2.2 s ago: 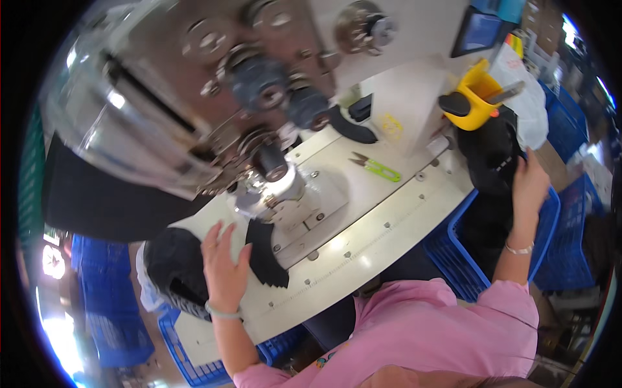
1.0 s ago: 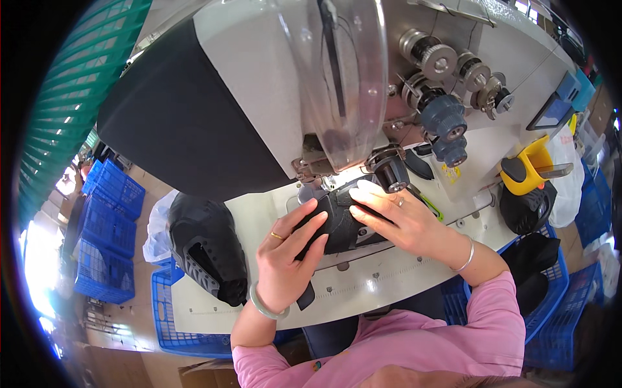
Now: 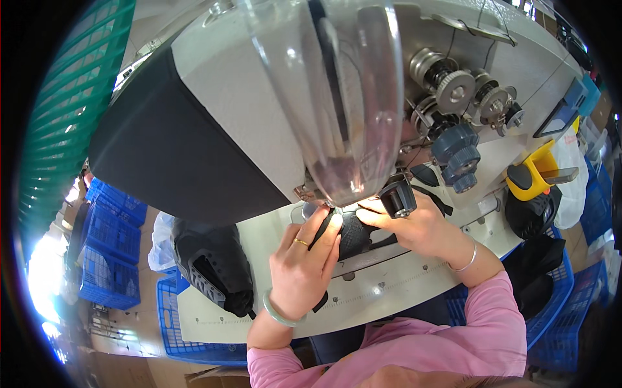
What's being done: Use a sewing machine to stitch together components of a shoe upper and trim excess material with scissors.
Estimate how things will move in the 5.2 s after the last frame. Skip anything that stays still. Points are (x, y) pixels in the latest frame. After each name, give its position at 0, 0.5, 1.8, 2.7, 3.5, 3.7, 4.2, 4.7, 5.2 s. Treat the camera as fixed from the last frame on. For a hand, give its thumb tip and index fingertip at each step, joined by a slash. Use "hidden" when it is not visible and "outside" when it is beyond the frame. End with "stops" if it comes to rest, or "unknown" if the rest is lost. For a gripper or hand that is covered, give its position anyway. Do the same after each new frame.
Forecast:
black shoe upper: (358, 231) (355, 233) (367, 218) (373, 207) (369, 213) (366, 211) (360, 200) (358, 205) (354, 209)
curved black toe strip: (323, 228) (328, 218) (326, 240) (328, 251) (344, 254) (351, 251) (349, 240) (357, 247) (360, 245)
left hand: (332, 241)/(337, 221) (320, 235)/(327, 217) (323, 229)/(326, 210) (327, 231)/(327, 215) (309, 244)/(332, 220) (312, 245)/(333, 219) (317, 239)/(329, 219) (324, 239)/(333, 222) (324, 238)/(334, 221)
right hand: (388, 226)/(367, 216) (385, 230)/(362, 220) (359, 234)/(354, 209) (361, 225)/(351, 205) (368, 204)/(367, 198) (369, 202)/(374, 198) (363, 231)/(351, 222) (377, 242)/(360, 235) (369, 241)/(360, 229)

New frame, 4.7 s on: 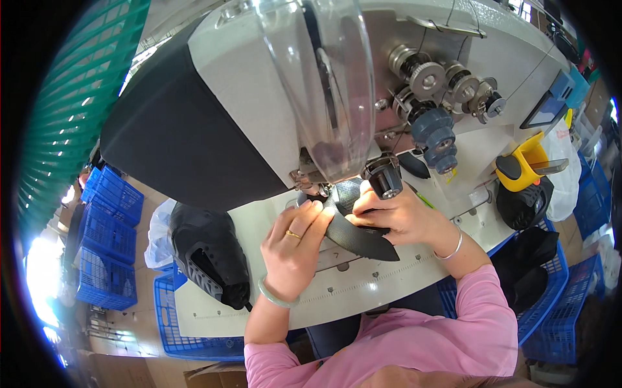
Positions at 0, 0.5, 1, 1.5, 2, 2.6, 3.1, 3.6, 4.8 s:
black shoe upper: (352, 196) (348, 199) (357, 202) (363, 208) (364, 210) (364, 212) (360, 215) (387, 189) (378, 207)
curved black toe strip: (352, 236) (354, 234) (354, 226) (354, 225) (351, 225) (350, 223) (346, 223) (338, 217) (346, 228)
left hand: (320, 229)/(328, 211) (319, 228)/(329, 211) (318, 224)/(326, 206) (319, 227)/(327, 211) (317, 227)/(329, 208) (320, 226)/(326, 211) (315, 227)/(324, 208) (321, 211)/(319, 201) (313, 228)/(323, 212)
right hand: (371, 232)/(354, 225) (364, 231)/(354, 218) (364, 220)/(350, 212) (364, 224)/(349, 208) (359, 227)/(347, 210) (364, 222)/(343, 206) (357, 234)/(346, 218) (338, 237)/(337, 221) (350, 242)/(341, 227)

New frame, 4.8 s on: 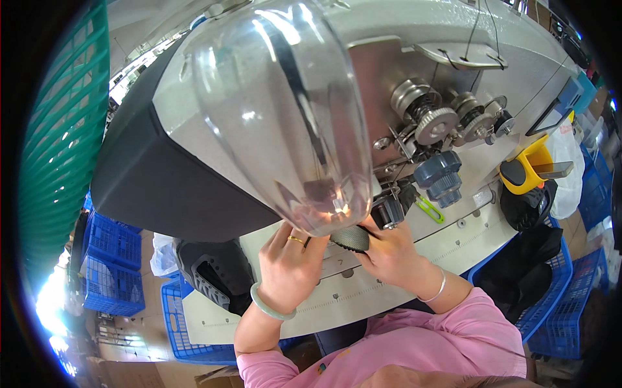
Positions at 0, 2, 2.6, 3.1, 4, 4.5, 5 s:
black shoe upper: (379, 215) (378, 215) (397, 202) (386, 202) (399, 192) (398, 193) (398, 197)
curved black toe strip: (348, 237) (345, 234) (338, 226) (339, 235) (334, 218) (337, 228) (335, 216)
left hand: (315, 238)/(324, 223) (314, 233)/(328, 218) (318, 223)/(319, 215) (312, 240)/(324, 223) (318, 231)/(321, 216) (316, 242)/(327, 223) (326, 237)/(326, 222)
right hand: (352, 250)/(343, 236) (353, 246)/(347, 232) (334, 246)/(331, 226) (356, 246)/(343, 232) (365, 235)/(346, 223) (356, 238)/(346, 221) (360, 228)/(352, 203)

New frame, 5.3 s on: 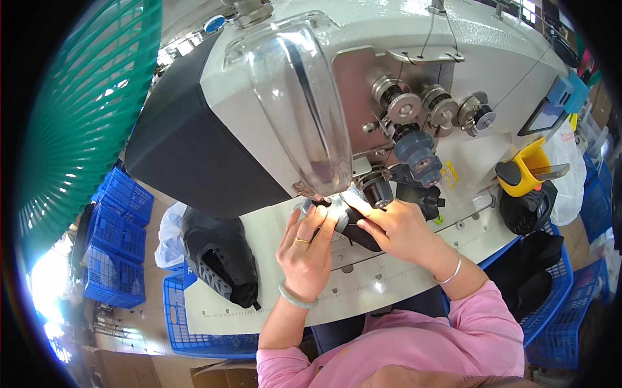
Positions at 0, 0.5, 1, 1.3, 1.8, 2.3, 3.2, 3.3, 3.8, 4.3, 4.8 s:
black shoe upper: (398, 199) (399, 200) (401, 204) (400, 205) (399, 203) (402, 200) (358, 205) (353, 203) (332, 199) (322, 194) (332, 231)
curved black toe strip: (338, 213) (334, 208) (335, 207) (334, 202) (334, 204) (334, 200) (337, 200) hidden hidden hidden hidden
left hand: (325, 229)/(333, 215) (323, 223)/(325, 211) (323, 225)/(326, 215) (321, 219)/(322, 207) (320, 211)/(318, 203) (320, 213)/(323, 206) (324, 215)/(325, 208) (310, 207)/(307, 201) (305, 193)/(302, 201) (300, 184)/(300, 184) (274, 166)/(263, 154)
right hand: (362, 224)/(351, 199) (356, 225)/(350, 201) (351, 226)/(351, 210) (348, 219)/(352, 209) (349, 216)/(355, 207) (350, 211)/(361, 212) (351, 188)/(343, 172) (353, 186)/(347, 169) (364, 215)/(355, 198) (367, 200)/(359, 187) (364, 177)/(362, 166)

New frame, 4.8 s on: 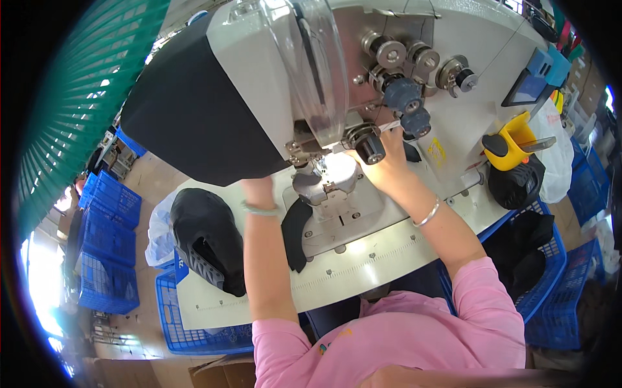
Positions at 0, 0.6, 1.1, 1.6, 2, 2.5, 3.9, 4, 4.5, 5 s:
black shoe upper: (328, 208) (345, 258) (354, 261) (354, 264) (354, 264) (359, 265) (215, 230) (207, 217) (217, 238) (217, 238)
curved black toe strip: hidden (331, 219) (339, 219) (337, 221) (339, 223) (345, 224) hidden hidden hidden hidden
empty metal bobbin: hidden hidden hidden hidden hidden hidden hidden hidden (466, 193) (487, 124)
left hand: (266, 148)/(256, 135) (320, 220)/(309, 239) (329, 224)/(340, 229) (313, 226)/(333, 222) (318, 230)/(337, 226) (320, 221)/(333, 234) (151, 256)/(157, 234) (164, 224)/(168, 207) (236, 208)/(252, 201) (431, 82)/(439, 81)
right hand: (356, 155)/(354, 145) (334, 231)/(331, 226) (350, 209)/(347, 232) (345, 205)/(338, 226) (347, 209)/(338, 228) (363, 208)/(351, 227) (427, 207)/(422, 203) (452, 198)/(456, 189) (456, 197)/(462, 191) (450, 127)/(463, 113)

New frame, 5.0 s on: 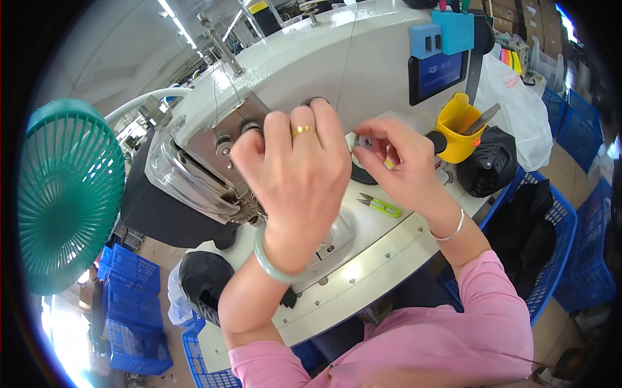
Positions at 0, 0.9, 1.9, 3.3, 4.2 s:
empty metal bobbin: (365, 142) (325, 115) stops
left hand: (310, 127)/(313, 124) (373, 191)/(375, 189) (383, 197)/(380, 219) (329, 163)/(334, 195) (315, 187)/(317, 222)
right hand: (356, 153)/(361, 135) (329, 161)/(335, 157) (345, 156)/(353, 156) (375, 127)/(383, 123) (371, 136)/(376, 129)

